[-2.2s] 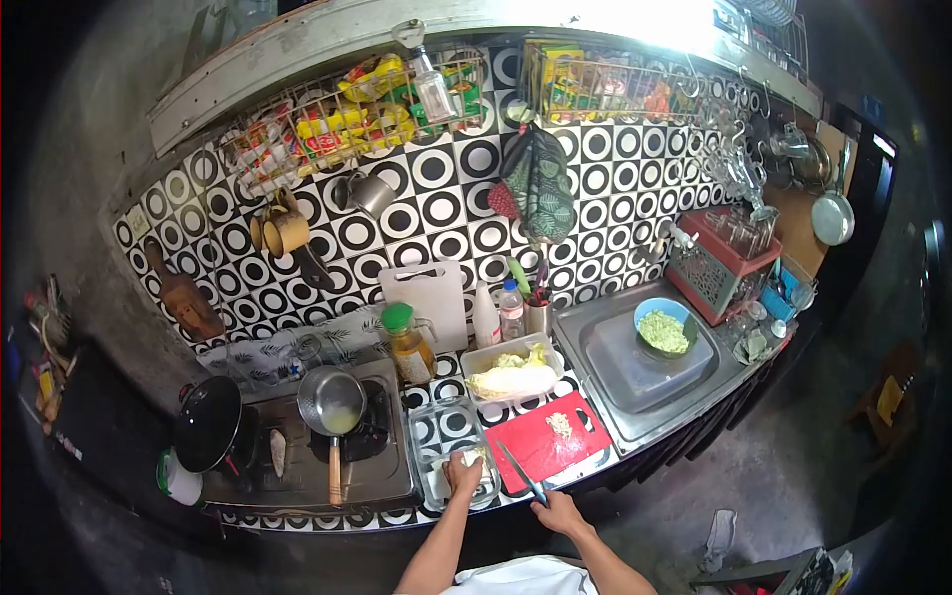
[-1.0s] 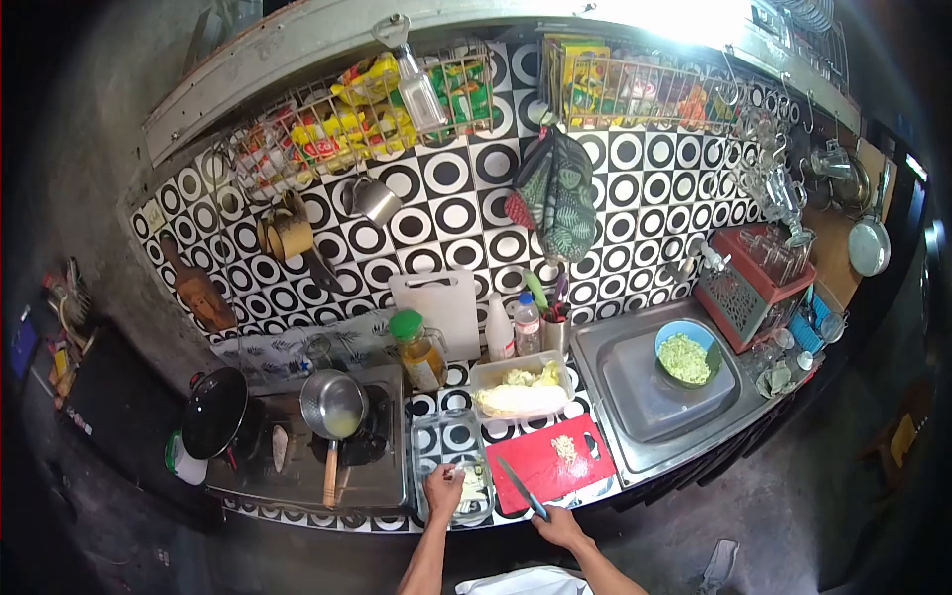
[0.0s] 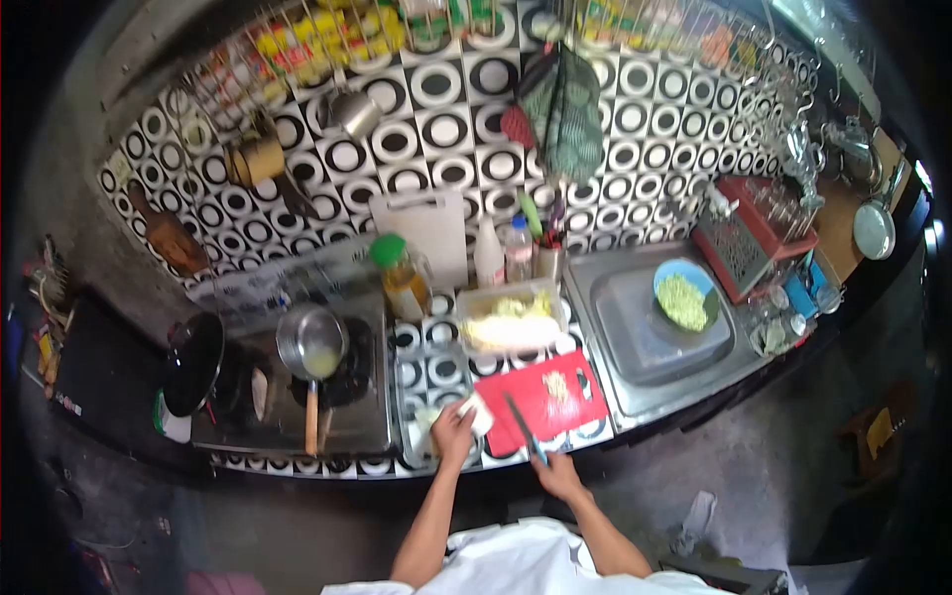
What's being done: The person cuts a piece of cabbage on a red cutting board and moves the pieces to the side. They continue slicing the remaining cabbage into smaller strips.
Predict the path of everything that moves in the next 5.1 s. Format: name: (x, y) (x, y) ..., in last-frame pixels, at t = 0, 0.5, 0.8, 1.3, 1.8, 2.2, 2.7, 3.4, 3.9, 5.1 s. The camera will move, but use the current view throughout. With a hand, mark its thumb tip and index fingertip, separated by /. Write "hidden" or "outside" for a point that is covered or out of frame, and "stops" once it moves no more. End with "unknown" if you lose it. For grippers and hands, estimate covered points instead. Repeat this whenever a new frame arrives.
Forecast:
knife with blue handle: (527, 431) (556, 429) (544, 418) (567, 424) (539, 416) (533, 419) (532, 419) (532, 423) (525, 422) (520, 423)
white cabbage stem: (473, 414) (529, 415) (527, 415) (530, 412) (528, 410) (527, 411) (528, 407) (522, 411) (516, 415) (514, 416)
left hand: (475, 411)/(467, 401) (532, 421)/(521, 402) (532, 423)/(520, 405) (538, 426)/(512, 400) (523, 422)/(516, 410) (520, 422)/(518, 412) (520, 420)/(516, 413) (519, 423)/(507, 411) (519, 424)/(508, 414) (511, 424)/(508, 413)
right hand: (533, 458)/(539, 458) (566, 452)/(569, 457) (554, 443)/(561, 452) (582, 447)/(583, 453) (557, 438)/(565, 443) (555, 449)/(561, 441) (548, 440)/(559, 440) (546, 446)/(555, 451) (542, 458)/(549, 449) (537, 458)/(545, 448)

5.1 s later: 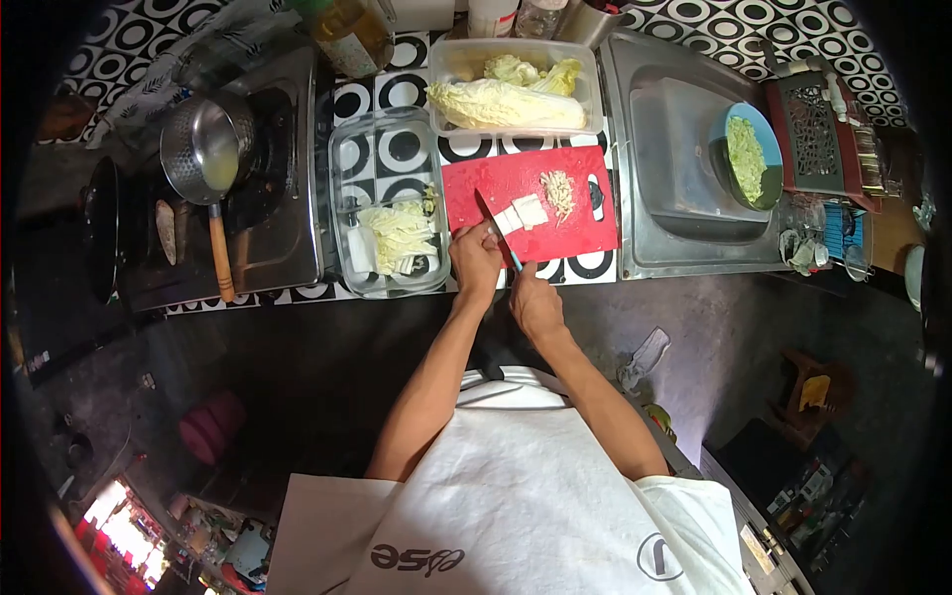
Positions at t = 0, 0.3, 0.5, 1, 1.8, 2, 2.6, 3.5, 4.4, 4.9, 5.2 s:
knife with blue handle: (503, 237) (510, 232) (556, 245) (559, 266) (530, 217) (523, 241) (520, 240) (509, 233) (501, 229) (555, 251) (556, 254)
white cabbage stem: (497, 228) (503, 219) (519, 212) (516, 222) (502, 233) (502, 236) (504, 236) (502, 236) (499, 239) (517, 228) (501, 204)
small white cabbage chunk: (530, 211) (530, 211) (530, 206) (510, 185) (527, 195) stops
left hand: (491, 238)/(489, 220) (490, 234)/(486, 213) (513, 211)/(503, 188) (526, 199)/(510, 177) (503, 239)/(488, 231) (505, 243)/(489, 232) (502, 243)/(493, 232) (504, 240)/(492, 234) (496, 241)/(489, 233) (526, 239)/(508, 208) (502, 219)/(501, 189)
right hand: (518, 291)/(531, 278) (525, 273)/(536, 277) (559, 286)/(566, 291) (575, 303)/(578, 307) (550, 253)/(558, 255) (539, 280)/(549, 282) (546, 296)/(556, 281) (532, 291)/(545, 271) (522, 275)/(536, 266) (559, 292)/(561, 293) (562, 294)/(563, 301)

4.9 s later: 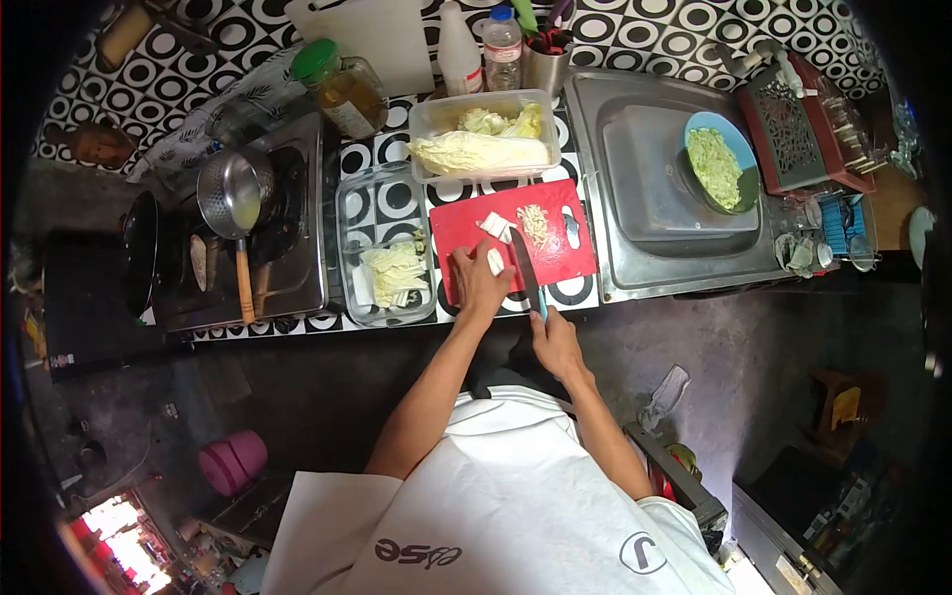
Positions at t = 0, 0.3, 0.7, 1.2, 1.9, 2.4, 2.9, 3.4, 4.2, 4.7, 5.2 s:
knife with blue handle: (530, 278) (532, 282) (529, 275) (528, 289) (531, 289) (525, 278) (524, 282) (523, 284) (525, 276) (509, 287) (509, 290)
white cabbage stem: (494, 260) (480, 240) (481, 222) (471, 213) (460, 243) stops
small white cabbage chunk: (504, 232) (504, 232) (504, 232) (504, 232) (510, 256) (509, 260) (510, 261) (507, 260) (501, 265) stops
small white cabbage chunk: (492, 225) (492, 225) (496, 224) (486, 225) (472, 227) stops
left hand: (505, 270)/(487, 244) (483, 254)/(480, 228) (485, 246)/(498, 212) (474, 238)/(483, 214) (509, 268)/(505, 257) (505, 266)/(505, 250) (511, 263)/(503, 253) (512, 261)/(504, 253) (504, 278)/(497, 254) (496, 278)/(493, 260) (492, 276)/(494, 261)
right hand: (535, 314)/(540, 317) (539, 318)/(544, 325) (534, 310)/(539, 317) (534, 325)/(541, 332) (535, 325)/(545, 335) (537, 317)/(546, 322) (537, 319)/(548, 324) (533, 319)/(543, 318) (532, 313)/(541, 319) (517, 324)/(528, 330) (515, 326)/(525, 334)

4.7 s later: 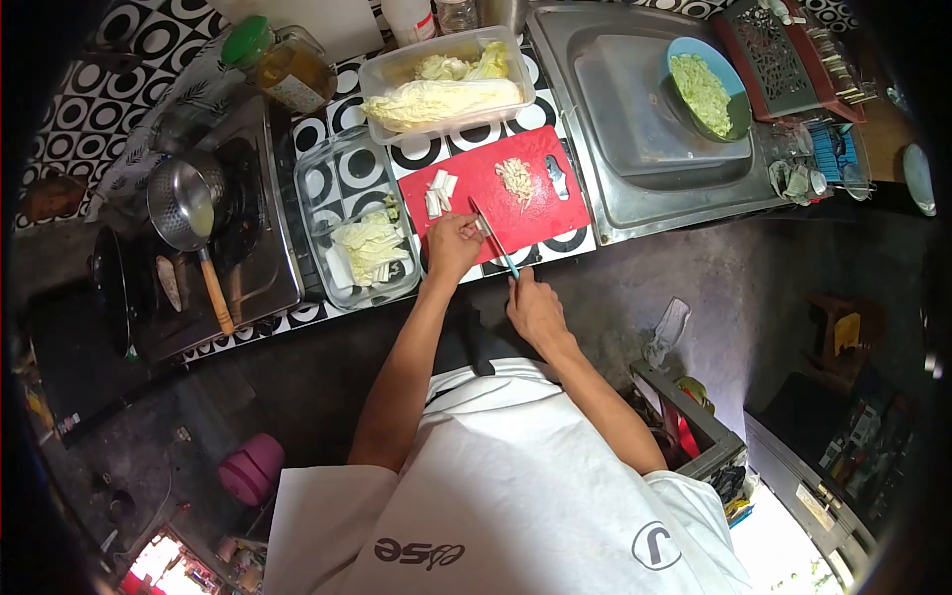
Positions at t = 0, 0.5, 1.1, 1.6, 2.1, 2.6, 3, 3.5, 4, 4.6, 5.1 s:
knife with blue handle: (497, 242) (498, 245) (497, 240) (488, 228) (487, 227) (487, 224) (485, 228) (485, 227) (488, 228) (491, 223) (513, 240)
left hand: (482, 234)/(475, 216) (476, 232)/(476, 216) (478, 229)/(477, 219) (484, 230)/(473, 219) (480, 228)/(476, 221) (478, 229)/(472, 219) (478, 225)/(472, 220) (476, 224)/(474, 218) (481, 229)/(475, 218) (482, 227)/(477, 218) (484, 221)/(484, 198)
right hand: (512, 282)/(524, 286) (510, 284)/(522, 290) (513, 282)/(525, 284) (501, 277)/(512, 273) (500, 276)/(511, 269) (501, 269)/(511, 266) (499, 282)/(510, 273) (500, 275)/(511, 271) (498, 270)/(511, 271) (503, 264)/(515, 265) (526, 269)/(544, 269)

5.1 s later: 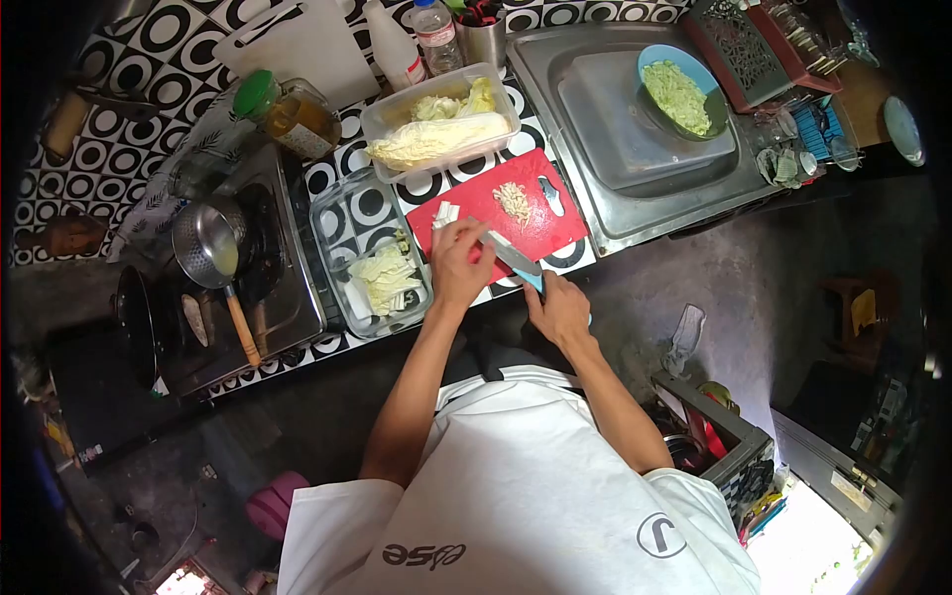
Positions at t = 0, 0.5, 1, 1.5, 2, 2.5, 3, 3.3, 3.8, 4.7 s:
knife with blue handle: (515, 260) (542, 281) (546, 283) (523, 267) (516, 267) (512, 262) (508, 261) (506, 262) (499, 266) (492, 246)
small white cabbage chunk: (449, 213) (449, 213) (449, 213) (452, 214) (455, 210) (482, 251) stops
left hand: (485, 244)/(484, 224) (502, 236)/(501, 232) (482, 225)/(480, 217) (460, 220)/(448, 206) (455, 216)/(450, 202) (488, 265)/(484, 250) (491, 256)/(482, 237) stops
right hand: (530, 286)/(547, 285) (570, 311)/(581, 294) (569, 315)/(577, 305) (538, 294)/(545, 295) (532, 295)/(537, 303) (534, 297)/(535, 311) (528, 294)/(533, 301) (523, 299)/(534, 307) (512, 306)/(525, 313) (506, 292)/(520, 289)

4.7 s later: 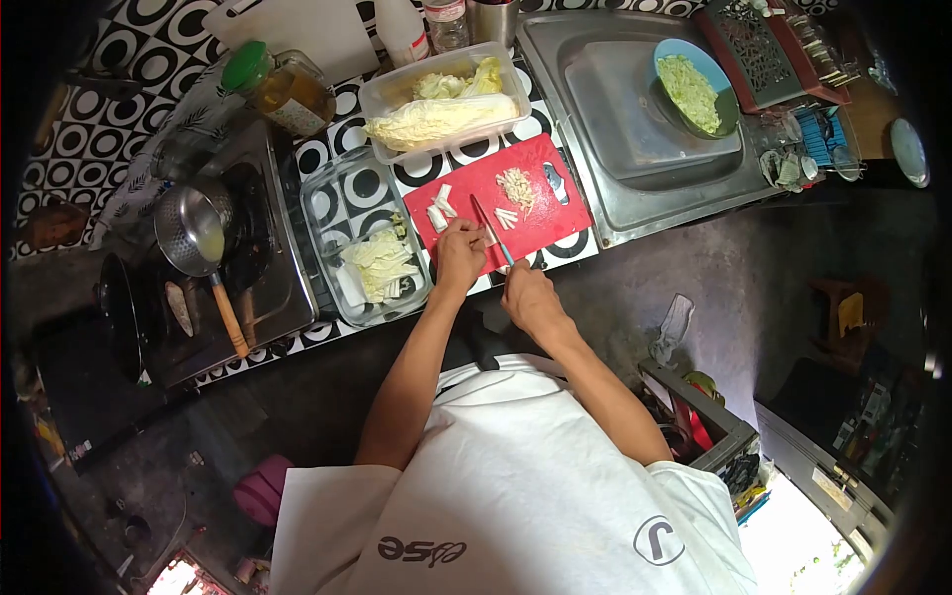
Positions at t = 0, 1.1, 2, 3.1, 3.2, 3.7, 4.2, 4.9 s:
knife with blue handle: (495, 234) (490, 230) (492, 240) (491, 239) (492, 240) (491, 240) (494, 232) (518, 237)
left hand: (485, 241)/(483, 228) (477, 238)/(480, 226) (476, 236)/(478, 228) (479, 237)/(477, 228) (479, 238)/(477, 230) (477, 236)/(479, 230) (480, 234)/(478, 229) (510, 233)/(502, 208)
right hand: (510, 282)/(523, 279) (503, 273)/(517, 275) (506, 295)/(520, 287) (509, 281)/(521, 285) (509, 280)/(522, 289) (506, 281)/(519, 285) (516, 277)/(527, 274) (546, 271)/(554, 249)

